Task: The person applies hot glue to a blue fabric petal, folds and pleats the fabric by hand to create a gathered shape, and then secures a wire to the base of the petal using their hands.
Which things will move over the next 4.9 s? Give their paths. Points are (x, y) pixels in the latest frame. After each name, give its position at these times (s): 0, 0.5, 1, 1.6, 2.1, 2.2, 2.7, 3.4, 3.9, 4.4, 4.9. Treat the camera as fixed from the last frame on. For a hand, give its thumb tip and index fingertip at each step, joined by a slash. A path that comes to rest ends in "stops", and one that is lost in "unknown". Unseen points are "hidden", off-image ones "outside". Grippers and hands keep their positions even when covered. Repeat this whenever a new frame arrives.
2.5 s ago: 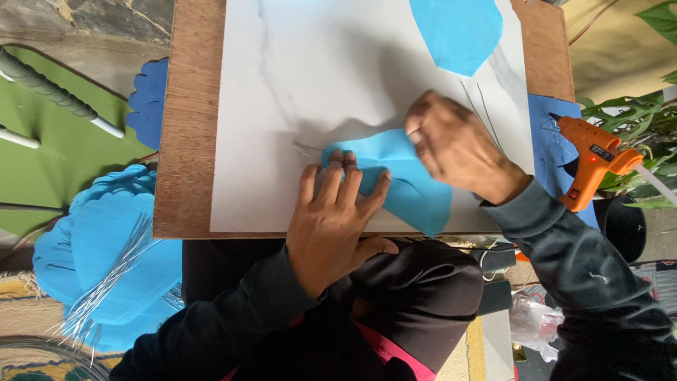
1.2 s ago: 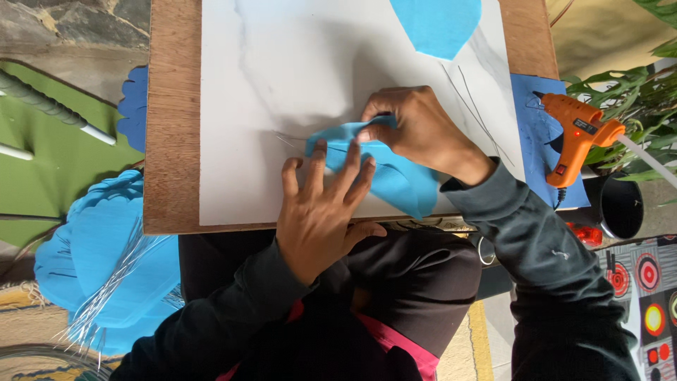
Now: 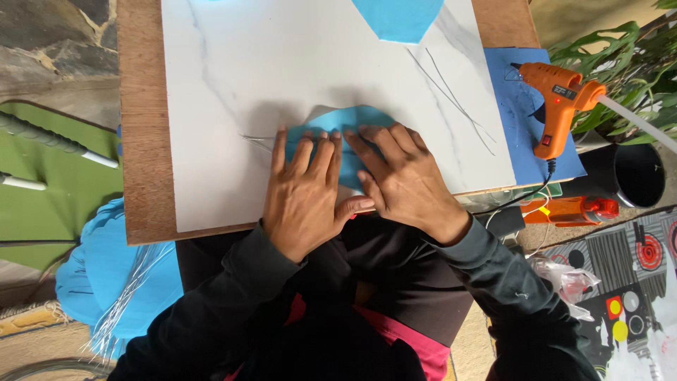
blue fabric petal with wire ribs: (344, 143) (364, 157) (394, 125) (338, 141) (322, 158) (318, 160) (309, 169) (303, 145) (247, 130) (242, 129) (241, 134)
left hand: (379, 200)/(334, 133) (372, 225)/(340, 151) (328, 180)/(336, 181) (353, 210)/(342, 178) (344, 232)/(337, 172) (343, 234)/(334, 170) (331, 221)/(331, 166) (325, 225)/(306, 205) (196, 211)/(186, 204) (300, 214)/(274, 172) (302, 219)/(276, 173)
right hand: (357, 170)/(347, 133) (388, 183)/(397, 133) (466, 248)/(461, 213) (379, 236)/(375, 232) (378, 242)/(374, 247) (376, 244)/(370, 247) (375, 240)/(371, 244) (371, 214)/(371, 216) (321, 153)/(332, 154) (323, 142)/(334, 145) (343, 139)/(341, 139)

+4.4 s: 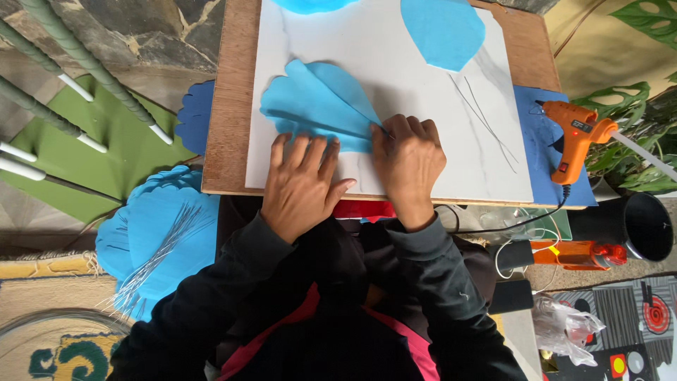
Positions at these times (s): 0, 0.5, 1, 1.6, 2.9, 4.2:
blue fabric petal with wire ribs: (317, 106) (318, 108) (318, 106) (316, 107) (322, 115) (327, 118)
left hand: (354, 181)/(336, 144) (355, 186)/(338, 146) (356, 189)/(338, 146) (362, 189)/(343, 140) (336, 141)/(343, 121) (337, 144)/(355, 124)
right hand: (377, 130)/(387, 132) (398, 125)/(398, 124) (367, 155)/(357, 151) (364, 138)/(354, 124) (370, 118)/(371, 117) (412, 149)/(413, 150)

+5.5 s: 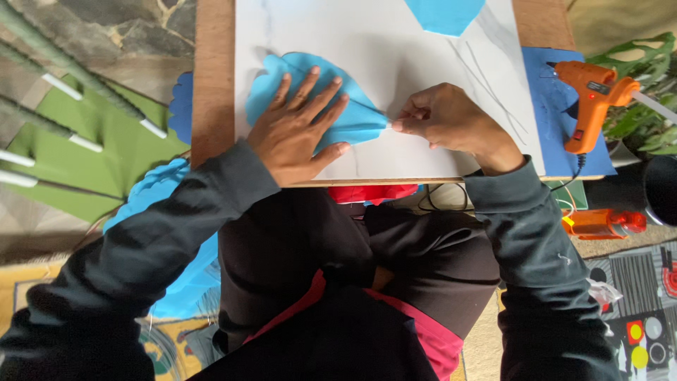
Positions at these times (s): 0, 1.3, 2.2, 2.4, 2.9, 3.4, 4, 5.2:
blue fabric petal with wire ribs: (312, 101) (325, 105) (322, 103) (326, 103) (322, 100) (319, 102) (319, 98) (325, 102)
left hand: (346, 148)/(346, 97) (333, 149)/(329, 84) (342, 156)/(313, 74) (365, 162)/(341, 77) (376, 173)/(356, 89) (374, 174)/(363, 92) (380, 172)/(363, 90) (360, 160)/(335, 77)
right hand: (393, 124)/(403, 132) (403, 113)/(405, 123) (402, 111)/(410, 121) (406, 111)/(412, 121) (406, 115)/(412, 125) (406, 115)/(411, 125) (404, 116)/(410, 127) (406, 121)/(413, 132)

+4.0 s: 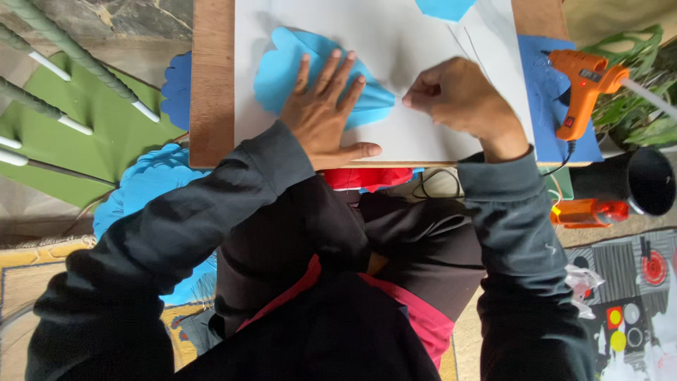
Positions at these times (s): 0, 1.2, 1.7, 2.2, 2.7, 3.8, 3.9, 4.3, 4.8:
blue fabric petal with wire ribs: (320, 79) (326, 83) (333, 85) (332, 86) (335, 80) (343, 85) (345, 74) outside (395, 8)
left hand: (380, 153)/(363, 73) (360, 141)/(337, 59) (360, 142)/(333, 60) (352, 142)/(319, 54) (355, 144)/(320, 50) (353, 142)/(322, 49) (345, 113)/(305, 14) (332, 87)/(308, 35) (423, 131)/(424, 111)
right hand: (404, 98)/(410, 109) (406, 103)/(413, 114) (409, 88)/(414, 95) (410, 90)/(419, 97) (415, 74)/(420, 80) (431, 88)/(428, 92) (434, 96)/(438, 100) (421, 114)/(415, 126) (415, 134)/(407, 148)

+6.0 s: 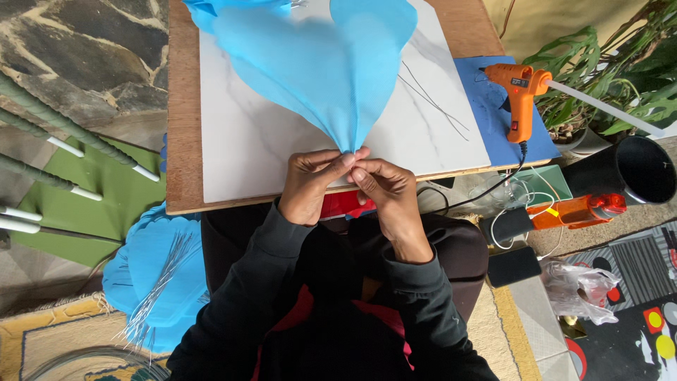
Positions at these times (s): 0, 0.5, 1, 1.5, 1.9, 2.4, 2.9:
blue fabric petal with wire ribs: (317, 69) (314, 58) (317, 63) (302, 63) (303, 84) (307, 74) (312, 64)
left hand: (362, 157)/(362, 151) (355, 148)/(355, 143) (353, 147)/(354, 142) (351, 149)/(354, 147) (350, 147)/(351, 143) (348, 146)/(351, 144) (354, 153)/(352, 151)

